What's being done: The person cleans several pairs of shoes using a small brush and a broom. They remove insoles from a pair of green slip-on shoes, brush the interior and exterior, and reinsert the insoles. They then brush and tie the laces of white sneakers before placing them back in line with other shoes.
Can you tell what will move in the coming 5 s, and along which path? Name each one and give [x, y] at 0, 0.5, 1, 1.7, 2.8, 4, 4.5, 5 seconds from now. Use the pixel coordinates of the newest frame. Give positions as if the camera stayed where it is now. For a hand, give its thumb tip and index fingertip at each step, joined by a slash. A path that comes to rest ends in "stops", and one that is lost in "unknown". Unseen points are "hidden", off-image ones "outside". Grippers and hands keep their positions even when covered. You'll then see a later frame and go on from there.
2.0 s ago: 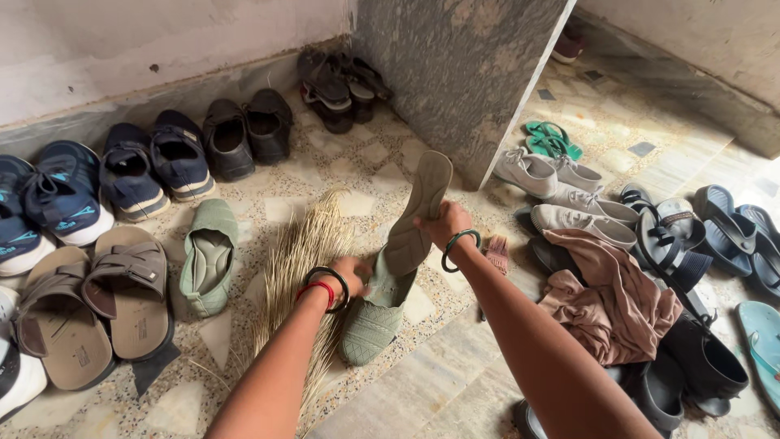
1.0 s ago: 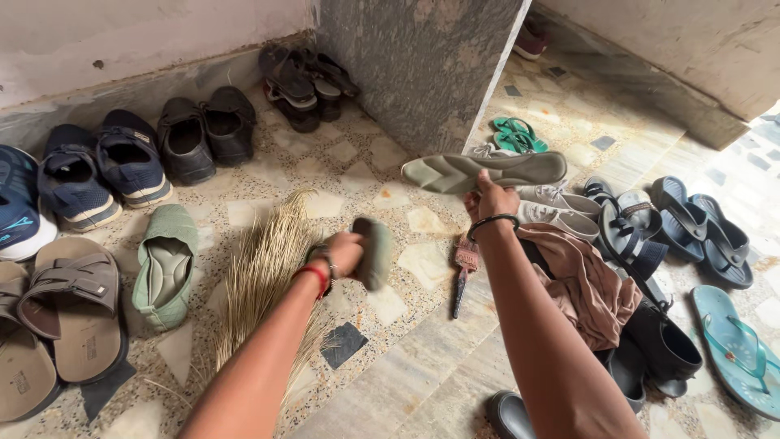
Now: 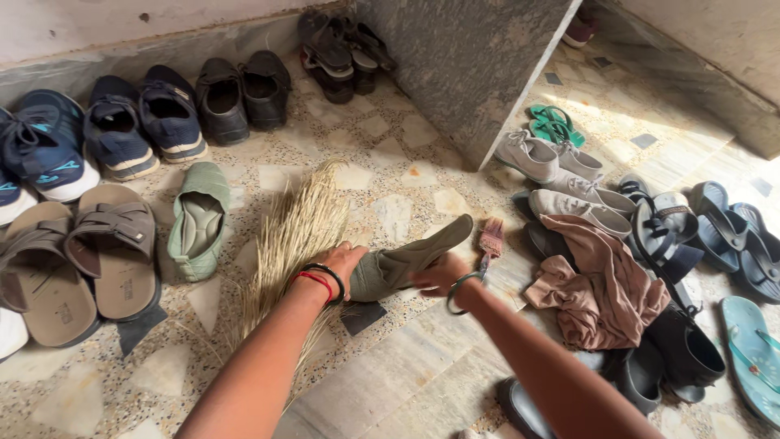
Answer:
green slip-on shoe: [380, 276] [385, 276] [410, 271] [414, 245] [189, 229] stops
green slip-on shoe: [199, 221] [199, 221] [199, 221] [199, 221] [228, 196] [236, 205] stops
straw broom: [292, 256] [292, 256] [292, 256] [292, 256] [292, 256] [282, 312] [273, 221] [386, 251]
left hand: [344, 299]/[364, 250] [334, 286]/[360, 255] [385, 292]/[403, 272] [383, 249]/[390, 256] [157, 249]/[151, 237] [287, 254]/[266, 239] [270, 277]/[260, 222] [361, 268]/[359, 238]
right hand: [410, 272]/[414, 268] [440, 246]/[446, 244] [445, 242]/[439, 240] [462, 263]/[456, 245] [228, 246]/[224, 238] [286, 232]/[275, 215] [359, 252]/[353, 233] [402, 235]/[391, 222]

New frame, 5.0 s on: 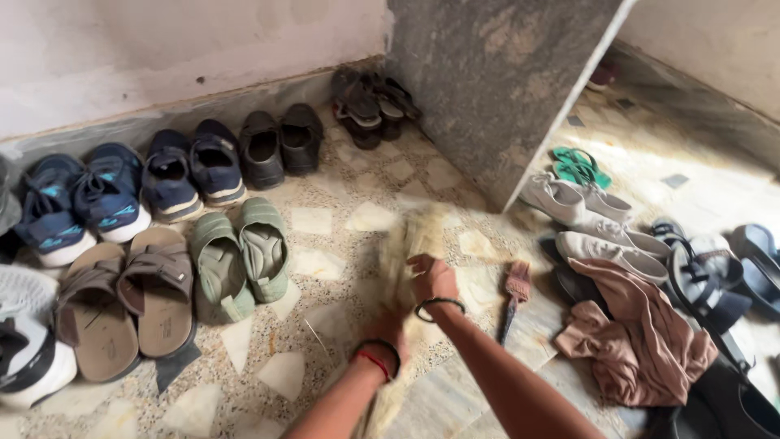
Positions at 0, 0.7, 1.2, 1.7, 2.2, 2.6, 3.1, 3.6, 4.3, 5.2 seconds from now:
straw broom: [405, 293] [380, 244] [355, 192] [441, 229] [408, 244] [490, 327] [443, 269] [508, 333] [473, 327] [579, 399]
small paintbrush: [514, 296] [514, 296] [514, 296] [514, 296] [514, 296] [544, 310] [546, 299] [579, 267] [580, 269] [594, 289]
left hand: [379, 308]/[378, 277] [362, 269]/[372, 246] [347, 219]/[342, 197] [436, 257]/[426, 248] [383, 294]/[392, 241] [457, 356]/[465, 316] [412, 317]/[422, 260] [466, 379]/[481, 341] [428, 364]/[447, 307] outside/[544, 394]
right hand: [420, 276]/[410, 262] [423, 257]/[409, 242] [436, 230]/[429, 213] [473, 227]/[467, 210] [527, 254]/[519, 244] [539, 312]/[545, 314] [538, 317]/[537, 336] [571, 279]/[574, 284] [566, 281]/[570, 288] [585, 304]/[584, 301]

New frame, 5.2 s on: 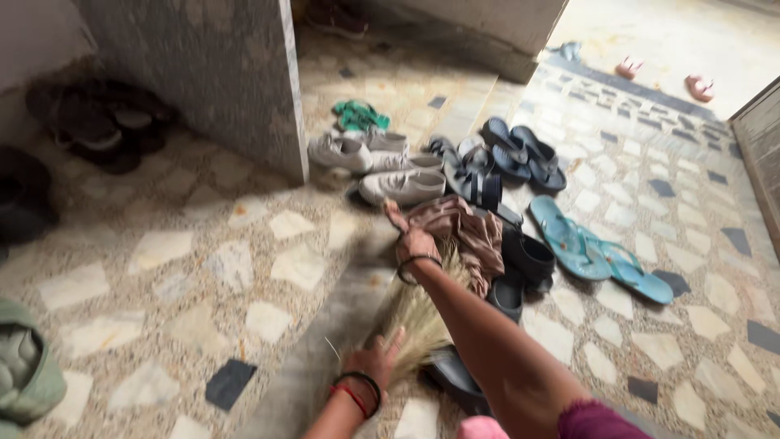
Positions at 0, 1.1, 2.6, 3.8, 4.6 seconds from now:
straw broom: [408, 323] [375, 377] stops
small paintbrush: [399, 222] [394, 233] hidden [299, 227] [273, 287]
white lace-up sneaker: [402, 187] [386, 186] [224, 336] [209, 315] [163, 367]
white lace-up sneaker: [407, 163] [393, 161] [270, 287] [270, 287] [256, 342]
left hand: [385, 400]/[399, 328] [356, 218]/[361, 191] [234, 278]/[245, 259] [288, 358]/[276, 313] [235, 346]/[237, 339]
right hand: [407, 234]/[408, 231] [415, 168]/[415, 164] [293, 220]/[299, 222] [303, 220]/[295, 216] [248, 339]/[263, 327]

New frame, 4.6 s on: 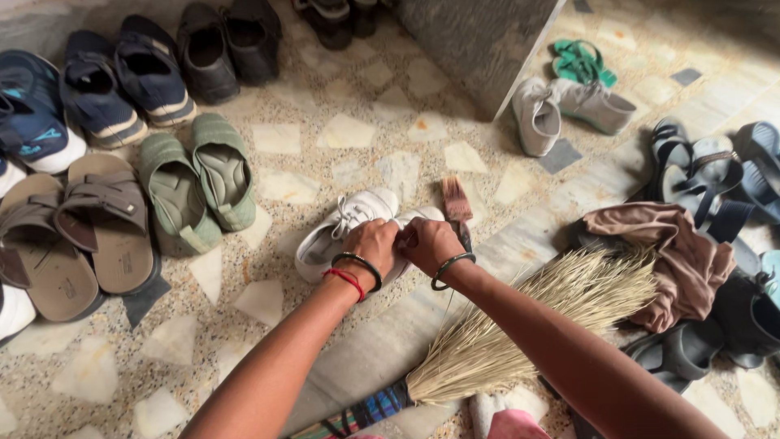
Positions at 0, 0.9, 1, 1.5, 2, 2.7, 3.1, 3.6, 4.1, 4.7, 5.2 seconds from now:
left hand: [386, 243]/[389, 237] [388, 234]/[390, 227] [392, 245]/[390, 236] [389, 243]/[387, 231] [390, 247]/[389, 237] [386, 237]/[383, 225] [388, 243]/[394, 234] [391, 249]/[399, 239] [406, 247]/[399, 244] [397, 219]/[394, 229] [401, 237]/[412, 224]
right hand: [397, 242]/[411, 238] [433, 234]/[428, 228] [416, 245]/[415, 236] [403, 251]/[413, 251] [448, 190]/[447, 199] [403, 251]/[407, 229] [419, 248]/[420, 227] [413, 250]/[413, 241] [415, 252]/[421, 244] [431, 220]/[432, 219] [441, 245]/[443, 242]

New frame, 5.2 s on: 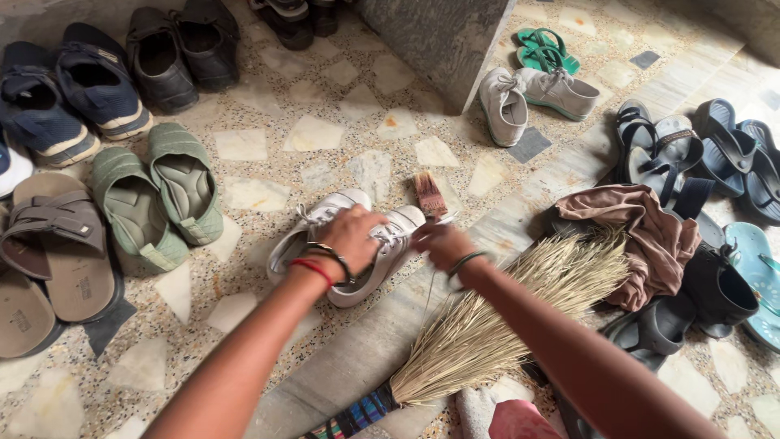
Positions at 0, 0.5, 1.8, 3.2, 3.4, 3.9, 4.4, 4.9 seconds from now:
white lace-up sneaker: [312, 232] [312, 232] [312, 232] [312, 232] [311, 240] [306, 263] [303, 264] [318, 264]
white lace-up sneaker: [378, 254] [390, 251] [396, 256] [398, 246] stops
left hand: [371, 237]/[382, 224] [321, 204]/[319, 214] [373, 251]/[377, 249] [360, 235]/[356, 233] [304, 207]/[304, 200] [311, 237]/[311, 231] [308, 237]/[314, 236] [333, 241]/[326, 246]
right hand: [413, 242]/[415, 239] [415, 233]/[412, 236] [409, 223]/[410, 223] [449, 214]/[452, 218] [406, 213]/[406, 198] [335, 242]/[334, 230] [329, 235]/[336, 231] [338, 232]/[345, 244]

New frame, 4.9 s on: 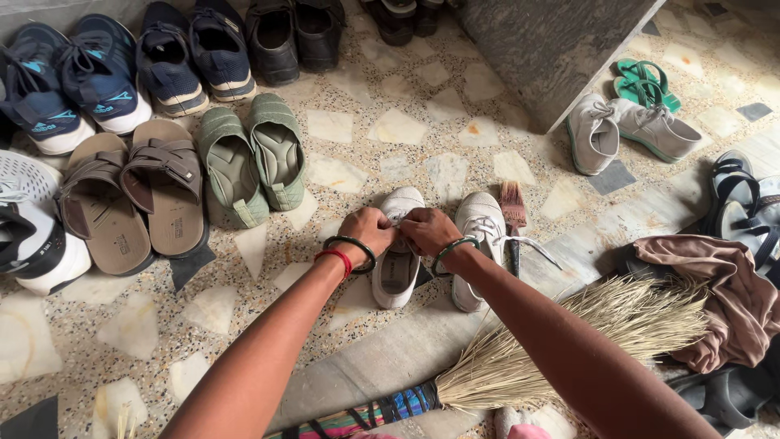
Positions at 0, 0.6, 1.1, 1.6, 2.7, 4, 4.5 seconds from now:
small paintbrush: [513, 219] [513, 219] [513, 219] [513, 219] [513, 219] [599, 166] [512, 193]
white lace-up sneaker: [397, 249] [393, 248] [395, 247] [394, 245] [396, 258] [383, 237] [383, 237]
left hand: [397, 231]/[388, 235] [371, 230]/[378, 225] [391, 230]/[389, 227] [332, 191]/[326, 189] [336, 220]/[326, 223] [467, 249]/[479, 222] [433, 255]/[424, 249]
right hand: [403, 224]/[407, 237] [418, 228]/[415, 224] [408, 239]/[409, 231] [404, 244]/[405, 232] [526, 214]/[522, 208] [607, 157]/[601, 160] [507, 178]/[514, 175]

